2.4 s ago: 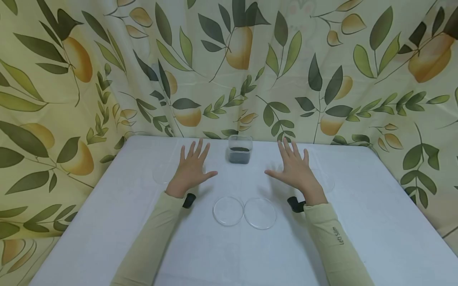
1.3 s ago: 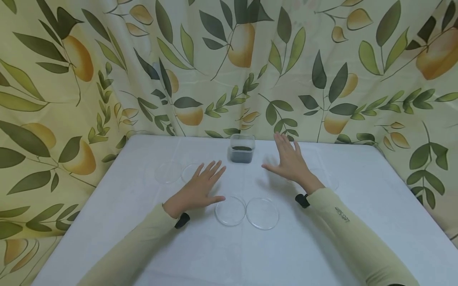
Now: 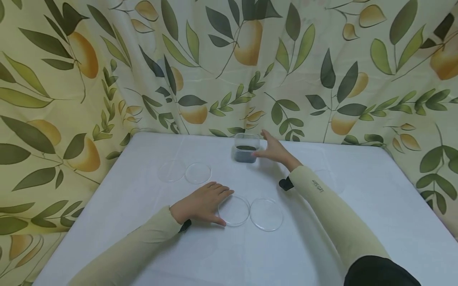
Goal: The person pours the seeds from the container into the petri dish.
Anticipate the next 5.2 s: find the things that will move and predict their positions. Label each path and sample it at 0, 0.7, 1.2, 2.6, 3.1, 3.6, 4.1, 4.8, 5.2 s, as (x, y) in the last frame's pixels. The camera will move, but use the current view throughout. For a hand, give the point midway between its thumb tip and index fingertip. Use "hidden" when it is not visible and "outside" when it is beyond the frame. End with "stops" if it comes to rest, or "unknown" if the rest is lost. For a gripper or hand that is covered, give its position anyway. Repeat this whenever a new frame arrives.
clear square seed container: (246, 149) (246, 149) (246, 148) (244, 148) (246, 146) (248, 150) (252, 160) (260, 173) (261, 176)
right hand: (265, 141) (263, 145) (260, 147) (257, 147) (258, 146) (260, 151) (265, 161) (275, 174) (276, 178)

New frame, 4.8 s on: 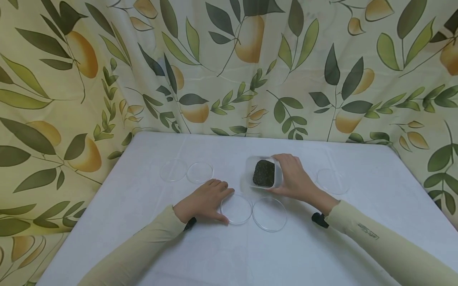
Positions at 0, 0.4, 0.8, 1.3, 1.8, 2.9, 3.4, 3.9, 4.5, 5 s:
clear square seed container: (263, 173) (263, 177) (260, 178) (257, 180) (255, 182) (250, 182) stops
right hand: (278, 174) (278, 178) (276, 180) (273, 181) (271, 182) (265, 183) stops

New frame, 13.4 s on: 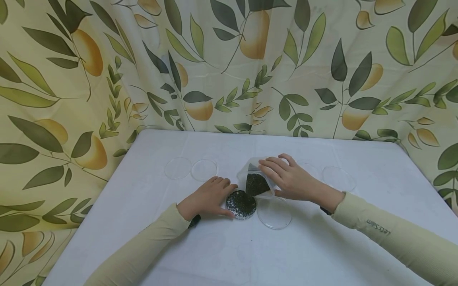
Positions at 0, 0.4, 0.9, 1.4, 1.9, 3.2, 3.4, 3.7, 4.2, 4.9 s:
clear square seed container: (256, 179) (256, 176) (254, 173) (252, 174) (252, 174) (250, 167) (249, 164) (248, 159) (254, 155) (259, 158)
right hand: (273, 180) (272, 176) (270, 174) (268, 176) (269, 175) (265, 165) (263, 162) (263, 157) (269, 155) (276, 156)

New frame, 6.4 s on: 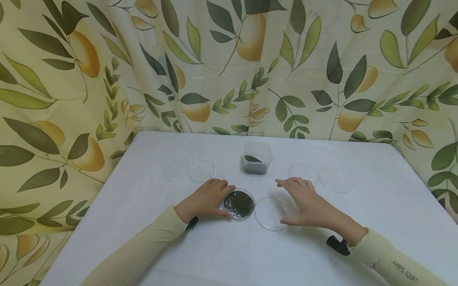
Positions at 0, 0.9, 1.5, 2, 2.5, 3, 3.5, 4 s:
clear petri dish lid: (272, 213) (272, 213) (272, 212) (275, 205) (276, 201) (270, 195) (259, 196) (249, 201)
right hand: (286, 201) (283, 213) (282, 212) (285, 206) (283, 198) (274, 194) (262, 196) (253, 201)

